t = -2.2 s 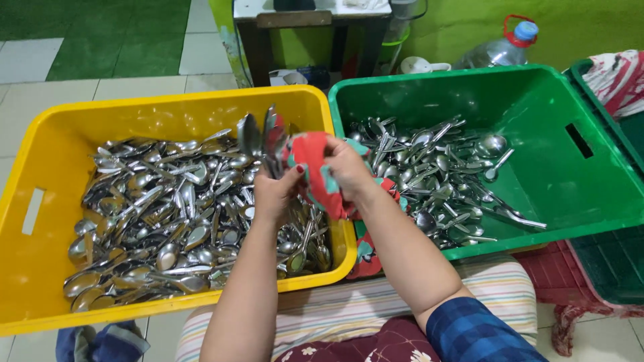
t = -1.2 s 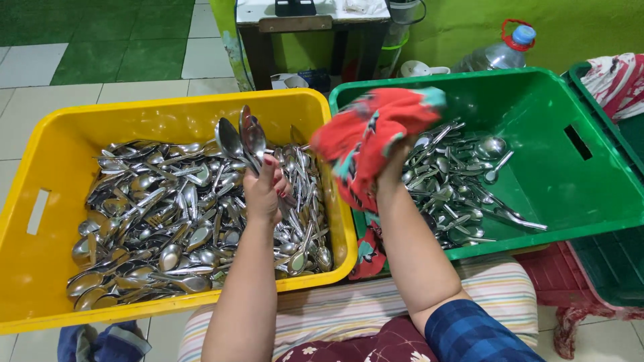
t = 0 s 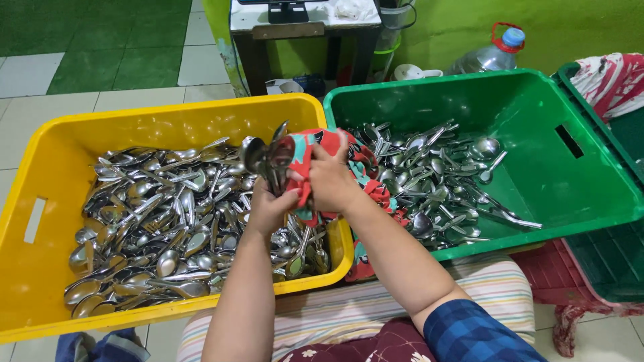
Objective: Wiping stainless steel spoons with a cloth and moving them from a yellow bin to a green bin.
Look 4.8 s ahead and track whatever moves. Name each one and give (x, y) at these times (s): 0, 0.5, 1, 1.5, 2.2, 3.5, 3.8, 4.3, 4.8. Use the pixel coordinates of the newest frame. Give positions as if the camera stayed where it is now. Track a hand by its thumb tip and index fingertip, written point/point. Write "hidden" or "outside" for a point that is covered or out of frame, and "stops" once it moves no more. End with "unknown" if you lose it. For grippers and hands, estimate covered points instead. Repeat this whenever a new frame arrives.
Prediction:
red and teal patterned cloth: (320, 166) (328, 146) (335, 150) (329, 155) (326, 158) (346, 156) (348, 154) (335, 161) (334, 167)
bunch of steel spoons: (270, 164) (277, 159) (277, 155) (282, 155) (278, 159) (289, 163) (291, 162) (277, 162) (272, 160)
small steel spoon: hidden hidden hidden hidden hidden (321, 167) (325, 162) (312, 162) (329, 132)
left hand: (296, 193)/(298, 178) (316, 191)/(302, 165) (318, 187)/(298, 164) (287, 174)/(296, 176) (299, 171)/(307, 168) (310, 179)/(307, 172) (313, 178)/(311, 176) (302, 172)/(299, 171) (299, 169)/(298, 169)
right hand: (307, 193)/(300, 181) (306, 168)/(322, 120) (327, 160)/(328, 141) (325, 153)/(325, 135) (315, 157)/(319, 140) (357, 120)/(344, 113) (350, 124)/(346, 121) (338, 133)/(326, 128) (336, 133)/(317, 133)

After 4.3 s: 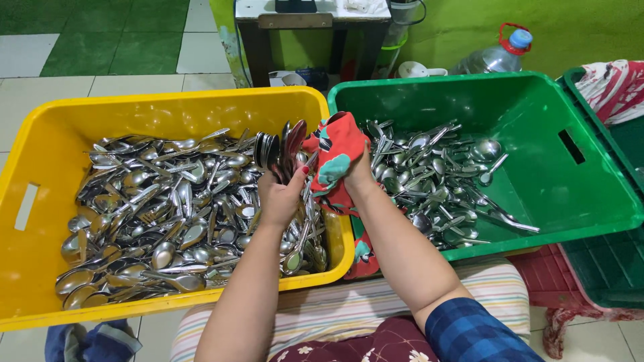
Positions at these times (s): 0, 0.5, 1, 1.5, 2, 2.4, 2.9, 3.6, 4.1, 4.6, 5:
red and teal patterned cloth: (337, 158) (337, 164) (325, 171) (347, 151) (330, 167) (344, 153) (343, 153) (339, 157) (326, 169) (343, 158) (326, 172)
bunch of steel spoons: (279, 157) (273, 154) (264, 154) (273, 150) (279, 153) (294, 159) (287, 154) (277, 156) (276, 155) (274, 157) (270, 154)
small steel spoon: (314, 158) (333, 128) (319, 121) hidden hidden hidden hidden hidden hidden hidden hidden
steel spoon: hidden hidden hidden hidden hidden hidden hidden (330, 134) (324, 133) (345, 128) (328, 102)
left hand: (304, 167)/(301, 167) (301, 164)/(299, 164) (297, 164)/(291, 155) (293, 163)/(297, 156) (305, 174)/(303, 166) (314, 176)/(313, 175) (307, 174)/(305, 172) (304, 169)/(302, 174) (297, 166)/(295, 164) (303, 169)/(296, 167) (303, 165)/(297, 166)
right hand: (342, 129)/(329, 123) (340, 129)/(320, 129) (323, 142)/(306, 139) (349, 119)/(346, 117) (323, 143)/(310, 128) (352, 120)/(339, 115) (342, 124)/(334, 115) (358, 121)/(334, 126) (327, 143)/(310, 140) (344, 125)/(333, 123) (323, 145)/(309, 138)

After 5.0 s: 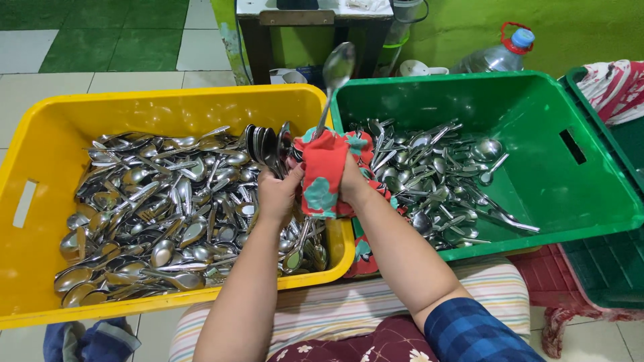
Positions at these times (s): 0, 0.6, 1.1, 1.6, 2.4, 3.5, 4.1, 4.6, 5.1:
red and teal patterned cloth: (326, 171) (331, 153) (326, 157) (338, 156) (334, 158) (327, 167) (345, 151) (322, 165) (340, 152)
bunch of steel spoons: (270, 153) (282, 154) (278, 154) (287, 156) (279, 157) (272, 154) (271, 152) (275, 154) (291, 156)
left hand: (303, 164)/(297, 165) (299, 171)/(305, 170) (300, 167)/(305, 164) (309, 172)/(307, 166) (308, 168)/(300, 177) (305, 168)/(297, 167) (293, 165)/(298, 162) (307, 173)/(305, 162) (315, 172)/(313, 174)
right hand: (323, 144)/(309, 137) (340, 140)/(316, 136) (315, 159)/(317, 138) (342, 131)/(328, 124) (337, 131)/(327, 128) (322, 146)/(313, 140) (351, 123)/(341, 122) (312, 159)/(311, 145) (333, 132)/(330, 127)

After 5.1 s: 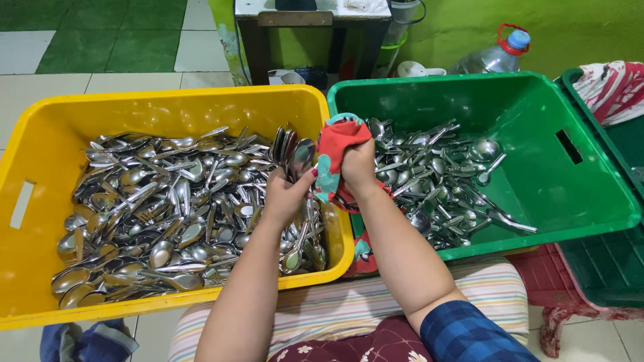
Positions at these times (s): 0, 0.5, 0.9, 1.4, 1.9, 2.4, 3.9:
red and teal patterned cloth: (340, 153) (347, 152) (323, 165) (341, 155) (340, 156) (331, 161) (334, 155)
bunch of steel spoons: (291, 156) (292, 158) (279, 155) (280, 155) (274, 154) (272, 155) (284, 153)
small steel spoon: hidden hidden (316, 135) (338, 132) (337, 132) (337, 127) hidden
left hand: (315, 172)/(313, 174) (317, 173)/(314, 171) (301, 167)/(300, 165) (308, 166)/(300, 153) (302, 164)/(295, 159) (307, 166)/(293, 149) (310, 170)/(306, 168)
right hand: (334, 133)/(330, 127) (346, 125)/(344, 121) (313, 151)/(313, 145) (342, 129)/(333, 125) (341, 129)/(331, 124) (331, 132)/(318, 129) (326, 139)/(322, 127)

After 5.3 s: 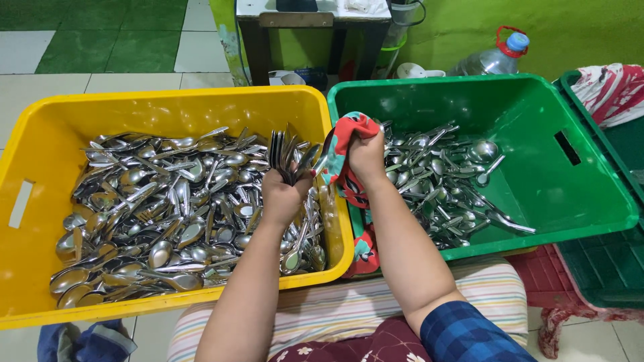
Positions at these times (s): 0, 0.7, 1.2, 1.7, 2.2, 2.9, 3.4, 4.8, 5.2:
red and teal patterned cloth: (345, 151) (335, 158) (330, 170) (330, 161) (327, 162) (323, 163) (330, 151) (342, 148) (334, 154)
bunch of steel spoons: (286, 159) (281, 161) (275, 160) (274, 155) (266, 151) (287, 153) (282, 152) (283, 152) (277, 154)
steel spoon: (322, 156) (315, 146) (308, 143) (332, 126) (340, 115) hidden hidden hidden hidden
left hand: (311, 176)/(306, 180) (310, 174)/(304, 179) (300, 167)/(299, 166) (307, 164)/(300, 165) (289, 166)/(291, 163) (309, 168)/(312, 180) (309, 172)/(310, 170) (310, 169)/(303, 172) (303, 169)/(296, 172)
right hand: (348, 130)/(342, 124) (334, 132)/(323, 129) (315, 151)/(305, 145) (331, 133)/(314, 129) (323, 138)/(314, 131) (313, 155)/(309, 144) (322, 148)/(320, 130) (341, 136)/(339, 121) (336, 134)/(330, 129)

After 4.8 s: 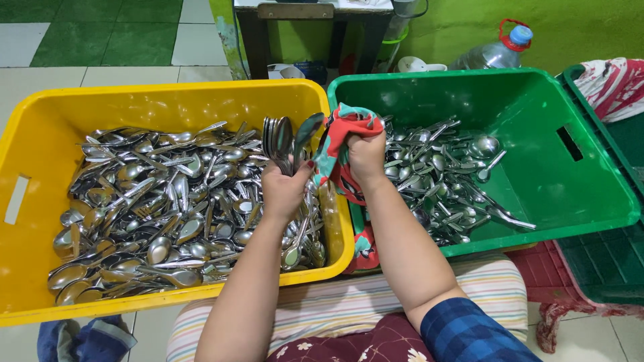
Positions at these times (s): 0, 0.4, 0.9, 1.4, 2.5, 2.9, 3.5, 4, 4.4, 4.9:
red and teal patterned cloth: (344, 144) (336, 150) (326, 166) (335, 154) (340, 144) (322, 161) (341, 148) (338, 152) stops
bunch of steel spoons: (284, 148) (278, 150) (269, 153) (271, 150) (270, 147) (285, 149) (293, 151) (286, 153) stops
steel spoon: hidden (318, 143) (310, 138) (339, 125) hidden hidden hidden hidden hidden hidden
steel spoon: hidden hidden hidden hidden (301, 138) (316, 136) (320, 154) (316, 149) stops
left hand: (311, 164)/(304, 167) (304, 164)/(297, 167) (295, 161)/(296, 164) (304, 161)/(297, 170) (292, 157)/(296, 167) (303, 162)/(306, 170) (314, 167)/(312, 177) (307, 163)/(307, 173) stops
right hand: (343, 132)/(341, 116) (337, 130)/(332, 124) (315, 146)/(300, 146) (345, 125)/(324, 121) (350, 119)/(339, 119) (315, 151)/(309, 136) (338, 134)/(332, 117) (341, 134)/(334, 130) stops

